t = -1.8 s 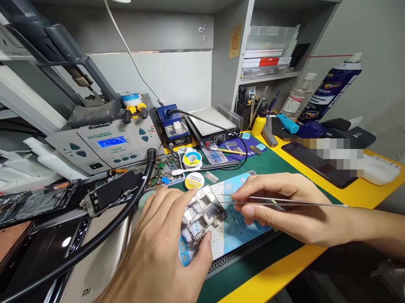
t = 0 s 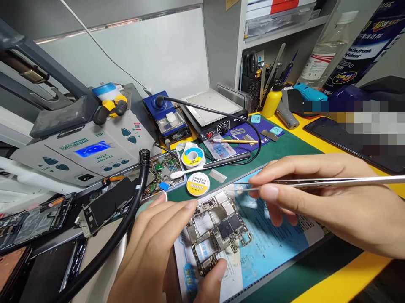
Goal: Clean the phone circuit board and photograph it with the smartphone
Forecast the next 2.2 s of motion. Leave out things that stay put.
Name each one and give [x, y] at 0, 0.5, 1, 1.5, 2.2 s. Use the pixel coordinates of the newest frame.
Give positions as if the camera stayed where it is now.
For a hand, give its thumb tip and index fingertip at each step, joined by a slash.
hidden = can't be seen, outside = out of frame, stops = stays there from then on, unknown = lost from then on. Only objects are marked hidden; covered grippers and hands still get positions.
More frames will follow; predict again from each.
phone circuit board: [217, 231] [217, 231] [218, 234] [218, 237] [221, 244]
metal tweezers: [316, 183] [324, 185] [331, 189] [340, 216] [339, 220]
left hand: [200, 244]/[196, 205] [198, 244]/[196, 211] [198, 248]/[190, 204] [198, 249]/[192, 205] [227, 281]/[193, 204]
right hand: [250, 195]/[246, 190] [253, 188]/[246, 190] [261, 198]/[259, 203] [272, 224]/[282, 240] [270, 221]/[276, 238]

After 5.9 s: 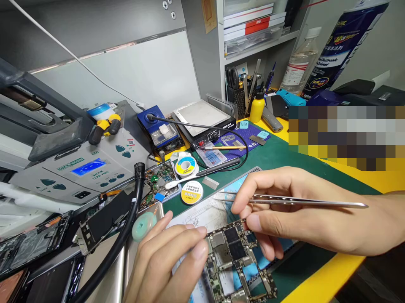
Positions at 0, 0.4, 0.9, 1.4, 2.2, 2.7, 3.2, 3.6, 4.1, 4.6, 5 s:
metal tweezers: [290, 200] [292, 200] [293, 201] [291, 200] [293, 201] [296, 202] stops
left hand: [198, 263]/[207, 243] [195, 264]/[206, 249] [207, 278]/[207, 248] [216, 286]/[215, 255] [206, 279]/[205, 247] [184, 252]/[196, 239] [211, 288]/[207, 249] [199, 260]/[209, 248] [211, 263]/[207, 245] [210, 262]/[209, 245] [212, 261]/[210, 247]

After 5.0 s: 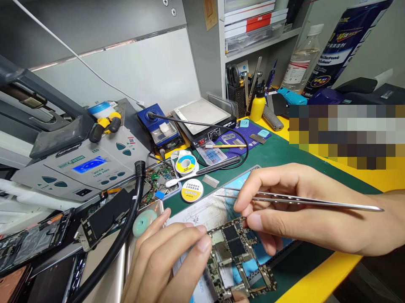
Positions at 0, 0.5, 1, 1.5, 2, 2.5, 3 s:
phone circuit board: [238, 262] [239, 262] [237, 260] [239, 261] [242, 267] [230, 249] [215, 223]
metal tweezers: [298, 200] [298, 201] [296, 201] [301, 204] [301, 209] [296, 197] [273, 143]
left hand: [212, 258]/[210, 244] [210, 255]/[209, 243] [209, 257]/[208, 242] [232, 274]/[216, 243] [219, 278]/[227, 240] [215, 270]/[223, 240] [208, 262]/[215, 235]
right hand: [246, 223]/[244, 221] [243, 222]/[243, 221] [242, 217]/[241, 218] [245, 223]/[243, 219] [247, 229]/[244, 224] [242, 205]/[237, 201] [280, 157]/[281, 164]

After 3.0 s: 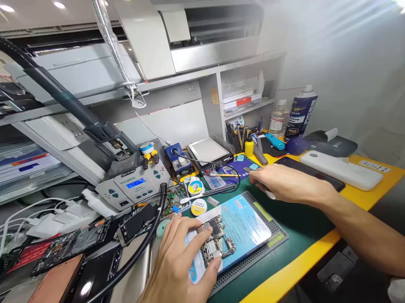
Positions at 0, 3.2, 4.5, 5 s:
metal tweezers: [256, 175] hidden [261, 197] [261, 197]
right hand: [261, 185]/[262, 190] [246, 187]/[245, 187] [281, 213]/[276, 213] [286, 215]/[278, 213]

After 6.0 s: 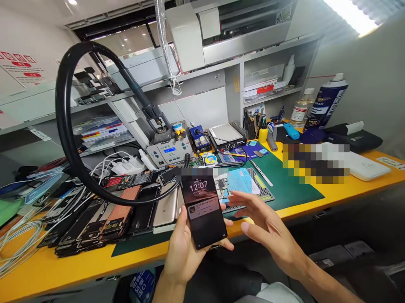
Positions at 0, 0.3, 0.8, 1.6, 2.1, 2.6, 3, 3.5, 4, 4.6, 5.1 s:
black smartphone: [203, 210] [200, 210] [196, 211] [198, 215] [197, 217] [200, 218] [201, 215] [203, 218] [203, 220] [206, 224] [244, 229]
left hand: [188, 202]/[215, 200] [186, 206]/[210, 201] [181, 206]/[202, 198] [184, 211]/[203, 200] [182, 211]/[202, 201] [186, 213]/[205, 203] [186, 211]/[208, 203] [186, 213]/[204, 202] [186, 214]/[205, 203] [187, 218]/[209, 208] [222, 228]/[228, 215]
right hand: [239, 218]/[230, 194] [219, 242]/[210, 205] [207, 242]/[203, 203] [211, 239]/[204, 209] [212, 238]/[205, 209] [216, 227]/[209, 217] [216, 251]/[206, 208] [217, 228]/[207, 210] [216, 239]/[207, 214] [220, 218]/[212, 225] [248, 205]/[237, 214]

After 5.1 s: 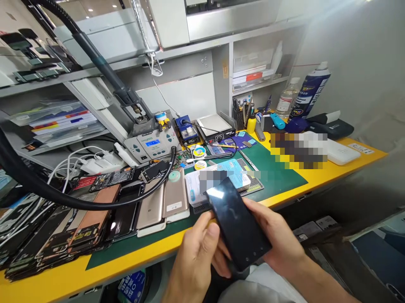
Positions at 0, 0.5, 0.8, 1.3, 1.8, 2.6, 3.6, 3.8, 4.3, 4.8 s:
phone circuit board: [207, 185] [207, 185] [211, 174] [209, 175] [207, 178] [206, 179] [204, 177] hidden hidden hidden
black smartphone: [237, 223] [280, 189] [271, 182] [240, 173] [233, 179] [231, 182] [232, 178] [216, 182] [211, 184] [212, 185]
left hand: [215, 226]/[221, 209] [206, 193]/[205, 170] [205, 192]/[205, 171] [202, 192]/[203, 170] [202, 192]/[202, 171] [201, 192]/[201, 172] [200, 192]/[200, 170] [189, 182]/[188, 161] [186, 175]/[185, 157] [185, 180]/[188, 165]
right hand: [240, 198]/[230, 207] [293, 180]/[268, 180] [282, 174]/[260, 174] [251, 179]/[232, 165] [251, 216]/[223, 177] [244, 184]/[222, 178] [246, 185]/[223, 172] [230, 195]/[207, 179] [220, 201]/[201, 177] [220, 199]/[205, 183]

